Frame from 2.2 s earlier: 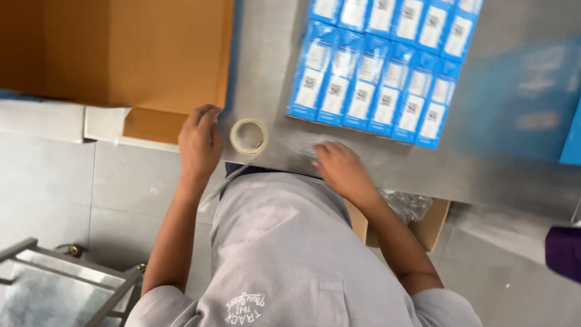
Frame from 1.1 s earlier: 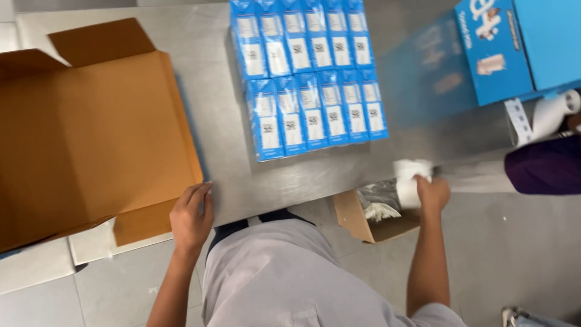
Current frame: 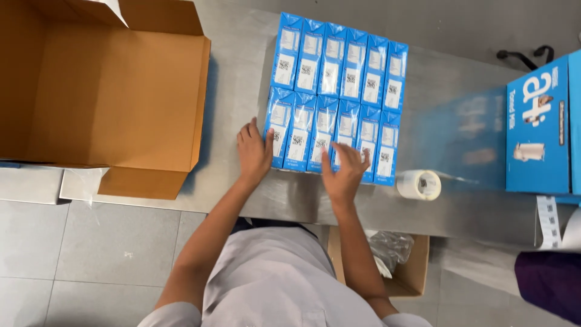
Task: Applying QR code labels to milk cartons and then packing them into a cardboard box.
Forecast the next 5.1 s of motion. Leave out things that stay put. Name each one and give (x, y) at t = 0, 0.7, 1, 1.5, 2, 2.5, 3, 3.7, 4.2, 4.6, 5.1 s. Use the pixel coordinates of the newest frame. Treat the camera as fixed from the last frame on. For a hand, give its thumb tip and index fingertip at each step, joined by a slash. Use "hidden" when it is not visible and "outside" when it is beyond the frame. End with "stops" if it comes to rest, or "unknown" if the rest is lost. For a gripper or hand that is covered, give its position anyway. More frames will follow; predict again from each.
blue milk carton: (278, 129) (287, 146) (253, 118) outside outside outside stops
blue milk carton: (287, 53) (287, 53) (287, 53) (287, 53) (287, 53) (287, 53) (304, 46) (217, 14) outside stops
left hand: (273, 131)/(255, 118) (265, 169)/(261, 151) (154, 170)/(145, 156) (19, 105)/(9, 92) (44, 119)/(34, 102) (76, 122)/(67, 104) (93, 133)/(63, 120) (91, 123)/(67, 111) (87, 128)/(71, 113) (91, 130)/(78, 114) (84, 134)/(68, 125)
right hand: (323, 152)/(331, 145) (270, 122)/(299, 111) (228, 112)/(252, 74) (81, 2)/outside outside outside (299, 28)/(328, 3) (234, 35)/outside (51, 15)/outside (52, 10)/outside (114, 38)/outside

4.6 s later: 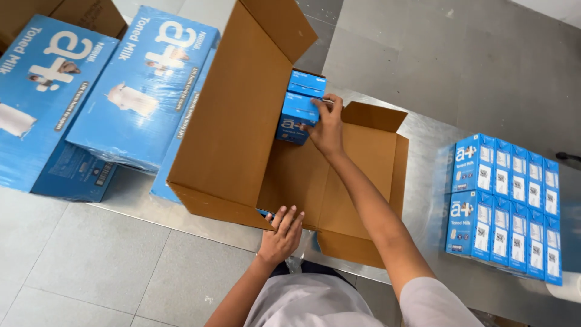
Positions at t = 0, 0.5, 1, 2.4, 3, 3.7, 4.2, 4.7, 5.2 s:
blue milk carton: (471, 224) (471, 224) (470, 228) (294, 158) (287, 143) (287, 138) stops
blue milk carton: (501, 232) (501, 232) (501, 232) (501, 232) (501, 232) (501, 232) (470, 231) (469, 243) (304, 180)
left hand: (299, 225)/(302, 213) (280, 224)/(278, 217) (265, 231)/(255, 221) (287, 226)/(290, 216) (288, 221)/(290, 214) (267, 223)/(260, 212) (273, 211)/(268, 203) (280, 218)/(280, 211) (298, 235)/(286, 220)
right hand: (300, 128)/(311, 101) (342, 154)/(365, 126) (453, 209)/(483, 199) (294, 166)/(308, 143) (286, 151)/(309, 137) (460, 207)/(500, 215) (461, 212)/(494, 222) (471, 230)/(503, 244) (308, 192)/(325, 170)

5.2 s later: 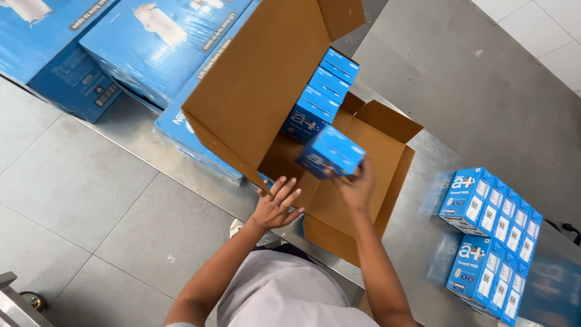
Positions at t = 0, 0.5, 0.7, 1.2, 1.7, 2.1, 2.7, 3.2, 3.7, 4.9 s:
blue milk carton: (331, 153) (305, 132) (305, 132) (318, 139) stops
blue milk carton: (476, 270) (476, 270) (476, 270) (476, 270) (476, 270) (489, 252) (500, 237) (324, 169) (310, 147) (317, 158)
blue milk carton: (500, 288) (500, 288) (500, 288) (500, 288) (500, 288) (500, 288) (500, 288) (500, 288) (500, 288) (500, 264)
left hand: (302, 208)/(298, 191) (305, 209)/(302, 192) (304, 206)/(301, 190) (298, 201)/(291, 188) (273, 196)/(258, 182) (307, 198)/(296, 186) (312, 207)/(305, 185) (310, 219)/(304, 197) (313, 217)/(307, 196) (312, 211)/(300, 197)
right hand: (327, 169)/(349, 153) (300, 149)/(321, 139) (291, 153)/(316, 142) (293, 166)/(306, 164) (476, 238)/(511, 259) (466, 244)/(498, 256) (483, 245)/(505, 236) (317, 181)/(334, 165) (304, 164)/(334, 154) (477, 265)/(500, 277)

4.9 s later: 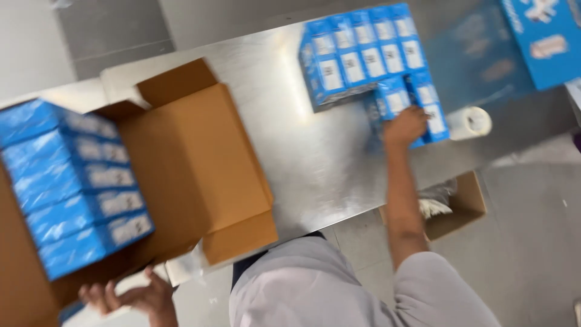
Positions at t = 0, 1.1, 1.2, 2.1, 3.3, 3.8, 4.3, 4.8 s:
blue milk carton: (397, 107) (150, 240) (153, 231) (139, 244) (118, 241) stops
blue milk carton: (428, 107) (428, 107) (428, 107) (428, 107) (428, 107) (428, 107) (406, 91) (416, 107)
left hand: (148, 267)/(108, 281) (164, 266)/(121, 270) (165, 269)/(119, 272) (182, 279)/(143, 286) (171, 272)/(123, 269) unknown
right hand: (388, 119)/(413, 112) (171, 239)/(168, 220) (172, 238)/(171, 223) (190, 226)/(175, 229) (162, 228)/(165, 225) (239, 149)/(243, 143) (399, 95)/(426, 85) (403, 111)/(444, 97)

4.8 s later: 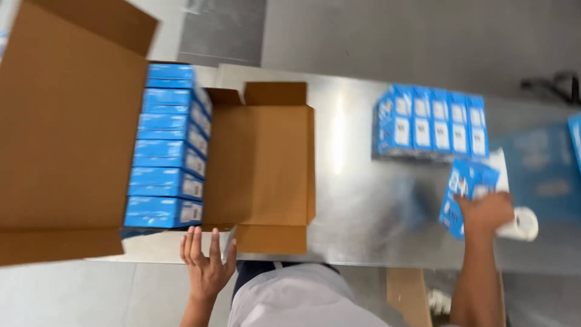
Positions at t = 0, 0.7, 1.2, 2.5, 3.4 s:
blue milk carton: (468, 195) (246, 103) (239, 94) (231, 100) (231, 100)
blue milk carton: (395, 121) (395, 121) (395, 121) (404, 131) (230, 135)
left hand: (232, 237)/(216, 226) (216, 225)/(185, 211) (221, 227)/(193, 216) (205, 225)/(168, 215) (214, 228)/(184, 214)
right hand: (453, 194)/(498, 195) (244, 117)/(262, 93) (238, 110)/(252, 89) (392, 122)/(410, 91) (250, 144)/(266, 112)

